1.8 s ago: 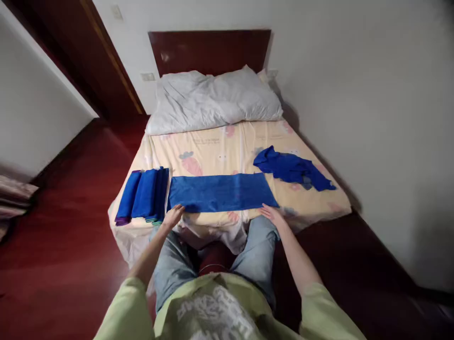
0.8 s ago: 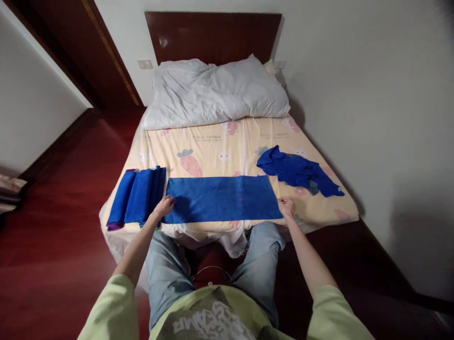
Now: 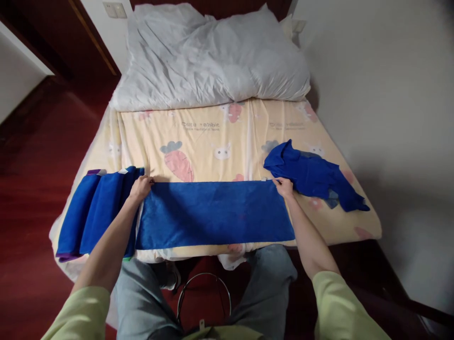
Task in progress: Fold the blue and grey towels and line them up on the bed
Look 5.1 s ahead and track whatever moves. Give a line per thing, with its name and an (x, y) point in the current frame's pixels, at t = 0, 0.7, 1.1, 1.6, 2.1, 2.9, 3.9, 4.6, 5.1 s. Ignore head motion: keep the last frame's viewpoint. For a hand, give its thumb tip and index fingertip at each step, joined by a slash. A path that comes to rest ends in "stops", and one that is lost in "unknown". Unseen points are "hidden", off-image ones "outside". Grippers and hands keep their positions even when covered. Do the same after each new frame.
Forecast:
left hand: (153, 182)/(154, 182) (160, 214)/(155, 202) (151, 257)/(145, 241) (141, 309)/(143, 289) (142, 308)/(143, 290) (142, 306)/(143, 290) (210, 192)/(213, 192) (224, 187)/(218, 188) (218, 183)/(216, 186)
right hand: (274, 180)/(272, 180) (265, 205)/(269, 194) (280, 232)/(285, 221) (221, 281)/(222, 273) (217, 267)/(222, 258) (219, 240)/(221, 237) (218, 239)/(216, 237) stops

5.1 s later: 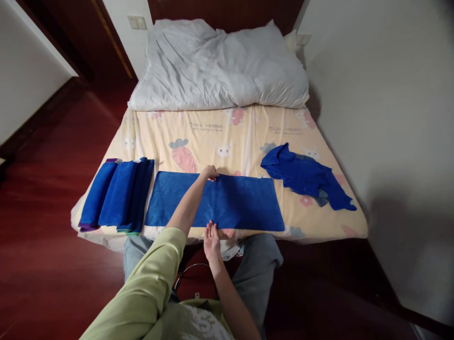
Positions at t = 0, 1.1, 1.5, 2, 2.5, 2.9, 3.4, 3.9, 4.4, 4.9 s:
blue towel: (215, 201) (215, 205) (216, 177) (202, 189) (203, 228) (200, 160) (204, 197) (204, 196) (202, 206) (204, 206)
left hand: (218, 177)/(217, 179) (201, 149)/(200, 153) (142, 108)/(150, 113) (105, 142)/(118, 140) (136, 187)/(138, 179) (133, 136)/(141, 137) (176, 222)/(175, 221) (174, 221)/(175, 221) (168, 220)/(170, 220) (185, 174)/(190, 173)
right hand: (215, 225)/(212, 222) (261, 220)/(262, 233) (316, 142)/(302, 154) (296, 161)/(309, 178) (270, 194)/(294, 200) (263, 154)/(272, 167) unknown

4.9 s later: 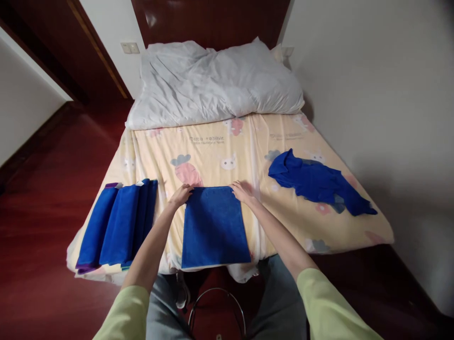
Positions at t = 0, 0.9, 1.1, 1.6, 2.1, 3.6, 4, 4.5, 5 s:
blue towel: (215, 226) (215, 226) (214, 225) (215, 225) (214, 224) (213, 212) stops
left hand: (192, 192)/(196, 191) (192, 191)/(193, 194) (192, 191)/(193, 193) (191, 190)/(192, 192) (191, 188)/(192, 188) (203, 204)/(200, 191) (199, 240)/(201, 224) (185, 252)/(192, 244) (181, 262)/(191, 251)
right hand: (234, 191)/(228, 189) (235, 191)/(228, 192) (235, 193)/(230, 192) (231, 188)/(230, 190) (231, 187)/(230, 186) (224, 199)/(224, 186) (232, 231)/(227, 217) (246, 250)/(237, 242) (246, 255)/(236, 248)

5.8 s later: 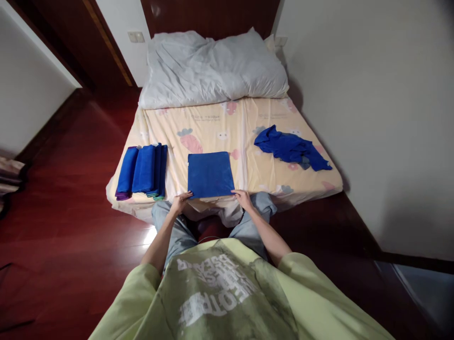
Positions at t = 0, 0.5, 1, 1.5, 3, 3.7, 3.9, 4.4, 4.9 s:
left hand: (187, 199)/(193, 195) (188, 190)/(190, 189) (188, 191)/(189, 191) (189, 189)/(190, 191) (191, 193)/(195, 192) (190, 194)/(194, 188) (190, 193)/(194, 188) (187, 199)/(194, 193) (186, 200)/(193, 193)
right hand: (236, 194)/(230, 192) (234, 187)/(232, 187) (232, 184)/(231, 185) (232, 184)/(232, 184) (231, 191)/(226, 187) (230, 191)/(225, 185) (229, 191)/(225, 185) (234, 195)/(227, 190) (237, 197)/(228, 192)

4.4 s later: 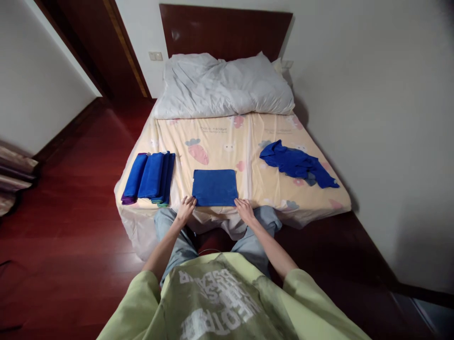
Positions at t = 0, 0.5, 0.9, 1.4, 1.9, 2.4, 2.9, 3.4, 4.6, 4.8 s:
left hand: (191, 207)/(198, 201) (190, 208)/(198, 201) (193, 202)/(196, 200) (195, 195)/(195, 198) (195, 195)/(195, 197) (196, 196)/(195, 198) (195, 197)/(194, 195) (197, 205)/(202, 196) (194, 197)/(193, 200) (194, 197)/(193, 201)
right hand: (238, 206)/(232, 201) (241, 209)/(232, 203) (239, 203)/(236, 201) (237, 195)/(237, 198) (237, 195)/(237, 197) (237, 195)/(237, 197) (238, 197)/(237, 194) (236, 203)/(231, 196) (237, 194)/(239, 200) (236, 193)/(238, 199)

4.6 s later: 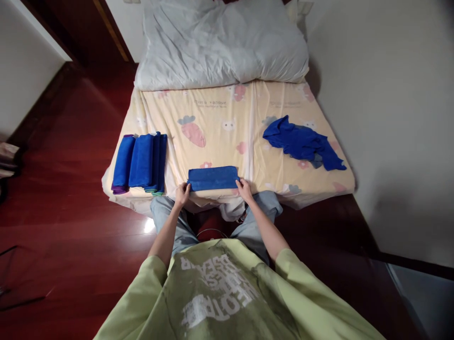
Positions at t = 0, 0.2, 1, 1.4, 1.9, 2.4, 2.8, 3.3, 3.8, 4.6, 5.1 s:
blue towel: (213, 178) (213, 179) (213, 179) (213, 179) (213, 177) (213, 182) (212, 179) (212, 179) (213, 179) (124, 164) (126, 165)
left hand: (190, 184)/(190, 187) (190, 185)/(189, 189) (191, 185)/(189, 186) (191, 189)/(195, 184) (190, 189)/(195, 182) (189, 185)/(189, 182) (189, 178)/(188, 180) (193, 186)/(196, 181) (190, 184)/(196, 180) (123, 195)/(120, 185) (127, 191)/(124, 179)
right hand: (237, 181)/(238, 186) (235, 179)/(237, 185) (235, 180)/(237, 183) (237, 186)/(232, 181) (238, 186)/(231, 179) (237, 185)/(235, 183) (235, 177)/(235, 179) (234, 182)/(229, 178) (235, 181)/(230, 179) (134, 137)/(133, 141) (133, 141)/(129, 145)

